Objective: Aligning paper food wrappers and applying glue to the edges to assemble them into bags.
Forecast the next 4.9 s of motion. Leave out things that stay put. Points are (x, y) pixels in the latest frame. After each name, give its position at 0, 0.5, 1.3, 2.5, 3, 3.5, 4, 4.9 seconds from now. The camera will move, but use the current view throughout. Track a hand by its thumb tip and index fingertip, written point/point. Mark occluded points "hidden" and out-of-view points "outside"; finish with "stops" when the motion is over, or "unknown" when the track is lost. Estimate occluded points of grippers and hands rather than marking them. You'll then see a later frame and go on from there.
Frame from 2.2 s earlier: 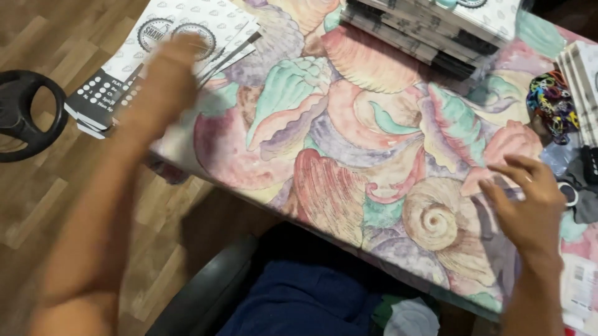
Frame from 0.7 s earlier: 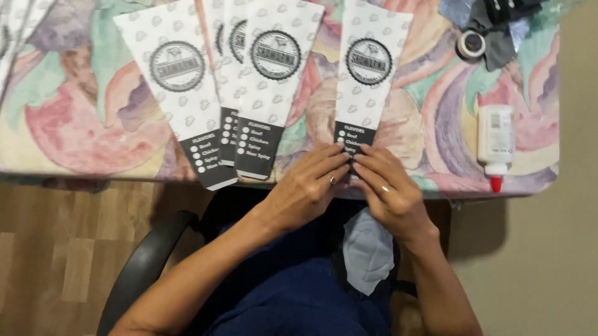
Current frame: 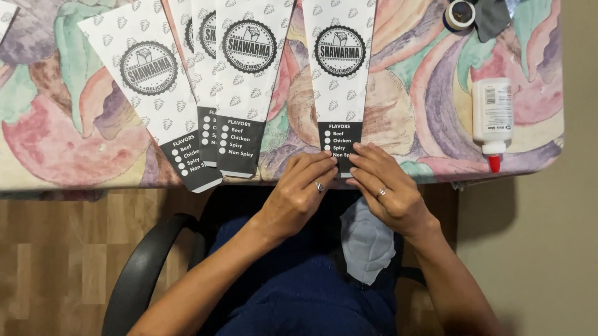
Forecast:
shawarma paper wrapper: (340, 75) (340, 75) (399, 71) (418, 74) (418, 74) (418, 74) (427, 76) (423, 81)
shawarma paper wrapper: (247, 71) (247, 71) (251, 71) (338, 79) (338, 76) (339, 77) (357, 76) (374, 77)
shawarma paper wrapper: (206, 62) (206, 62) (206, 62) (206, 62) (206, 62) (206, 62) (206, 62) (228, 68)
left hand: (335, 174)/(338, 168) (336, 167)/(336, 169) (274, 142)/(286, 123) (334, 180)/(335, 173) (333, 169)/(332, 168) (331, 172)/(332, 166) (351, 171)/(362, 152) (249, 140)/(258, 110)
right hand: (346, 176)/(349, 170) (347, 169)/(354, 171) (382, 164)/(379, 149) (340, 180)/(344, 171) (343, 170)/(351, 173) (346, 170)/(351, 169) (411, 161)/(414, 149) (409, 166)/(415, 152)

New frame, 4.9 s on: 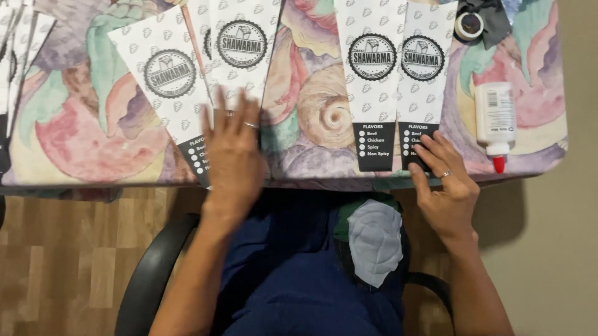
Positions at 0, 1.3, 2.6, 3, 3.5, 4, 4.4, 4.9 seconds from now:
shawarma paper wrapper: (239, 67) (329, 73) (329, 76) stops
shawarma paper wrapper: (206, 51) (206, 51) (251, 66) (278, 72) (275, 74) (274, 76) (275, 76) (280, 76)
shawarma paper wrapper: (178, 93) (178, 93) (178, 93) (178, 93) (178, 93) (178, 93) (178, 93) (236, 79)
left hand: (257, 136)/(266, 107) (331, 170)/(331, 165) (272, 154)/(288, 131) (304, 156)/(313, 137) (295, 171)/(291, 163) (285, 163)/(283, 163) (261, 159)/(270, 155) (255, 153)/(266, 129)
right hand: (410, 161)/(415, 146) (338, 171)/(341, 164) (345, 165)/(327, 153) (343, 166)/(325, 153) (298, 174)/(297, 164) (295, 163)/(301, 164) (303, 162)/(296, 159) (304, 168)/(284, 155)

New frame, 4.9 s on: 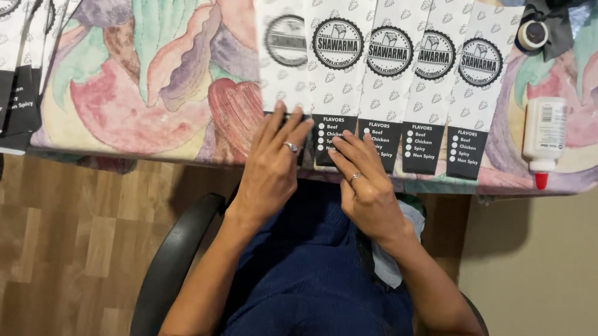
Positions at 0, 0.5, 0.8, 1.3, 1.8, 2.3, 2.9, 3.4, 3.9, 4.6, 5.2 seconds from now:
shawarma paper wrapper: hidden hidden hidden hidden hidden outside (208, 74) (240, 53) (213, 66) (203, 68) (205, 64)
left hand: (295, 145)/(312, 121) (303, 142)/(307, 124) (291, 155)/(291, 144) (286, 160)/(287, 157) (267, 153)/(281, 151) (51, 73)/outside (207, 126)/(218, 99) (261, 111)/(258, 75) (234, 159)/(234, 143) (226, 158)/(230, 152) (229, 153)/(231, 152)
right hand: (344, 166)/(327, 150) (341, 164)/(328, 149) (329, 165)/(319, 154) (296, 163)/(300, 161) (299, 161)/(299, 160) (303, 163)/(296, 163) (303, 163)/(293, 155) (315, 166)/(294, 152) (267, 169)/(253, 151) (241, 164)/(244, 151) (243, 158)/(248, 156)

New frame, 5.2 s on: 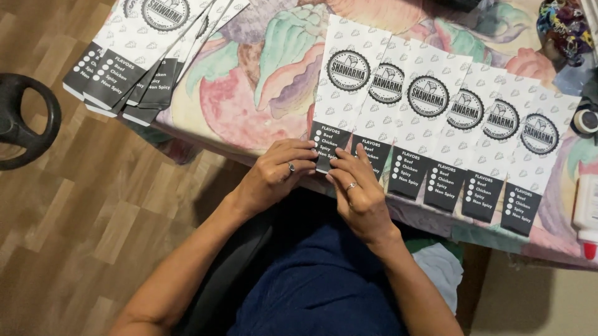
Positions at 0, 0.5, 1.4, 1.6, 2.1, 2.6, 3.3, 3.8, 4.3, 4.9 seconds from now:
shawarma paper wrapper: hidden hidden (295, 91) (294, 90) (308, 80) stops
shawarma paper wrapper: hidden hidden (139, 44) (139, 44) (139, 44) (139, 44) (139, 44) (139, 44) (186, 48) (270, 69)
left hand: (315, 166)/(316, 166) (304, 160)/(313, 160) (283, 133)/(285, 99) (275, 122)/(281, 92) (311, 115)/(292, 83) (316, 115)/(292, 73) (279, 156)/(280, 153) (275, 148)/(279, 146) (221, 93)/(198, 64) (277, 108)/(274, 84)
right hand: (325, 174)/(330, 172) (332, 171)/(333, 167) (332, 176)/(324, 163) (334, 175)/(323, 160) (337, 174)/(327, 157) (343, 174)/(329, 157) (289, 160)/(296, 159) (299, 161)/(299, 155) (301, 157)/(293, 149) (298, 158)/(296, 150)

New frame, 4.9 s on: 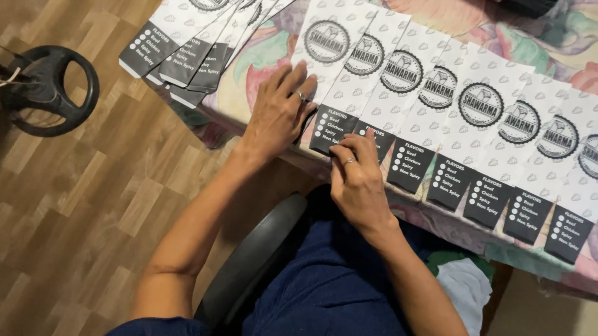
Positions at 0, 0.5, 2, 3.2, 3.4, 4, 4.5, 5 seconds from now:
shawarma paper wrapper: hidden hidden hidden (266, 50) (271, 50) (260, 51) (260, 52) (281, 46)
left hand: (316, 103)/(316, 78) (273, 143)/(275, 134) (228, 85)/(228, 77) (253, 98)/(274, 84) (264, 96)/(278, 81) (246, 131)/(245, 120) (246, 116)/(242, 116) (249, 114)/(246, 104)
right hand: (334, 157)/(333, 148) (282, 152)/(290, 144) (296, 143)/(297, 141) (298, 142)/(294, 134) (299, 140)/(293, 134) (246, 137)/(257, 129) (257, 126)/(262, 129) (264, 130)/(260, 125)

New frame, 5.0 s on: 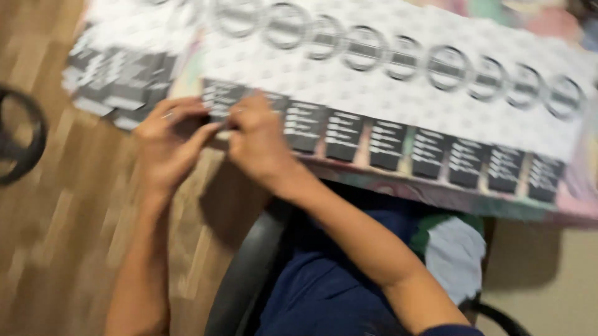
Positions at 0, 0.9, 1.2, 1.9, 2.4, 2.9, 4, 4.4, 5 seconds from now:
shawarma paper wrapper: (232, 41) (359, 69) hidden hidden hidden hidden hidden hidden hidden
white glue bottle with red cap: hidden outside outside outside outside (582, 204) (562, 196) (577, 201) (565, 201)
left hand: (214, 122)/(208, 111) (475, 160)/(495, 146) (539, 181)/(537, 179) (512, 203)/(529, 178) (531, 200)/(534, 179) (522, 178)/(529, 179) (477, 196)/(490, 180) (491, 186)/(494, 179) (481, 174)/(492, 180)
right hand: (234, 134)/(229, 129) (597, 174)/outside outside (597, 214)/outside outside (567, 209)/outside (543, 201)/(575, 199) (558, 204)/(590, 205) (547, 203)/(577, 204)

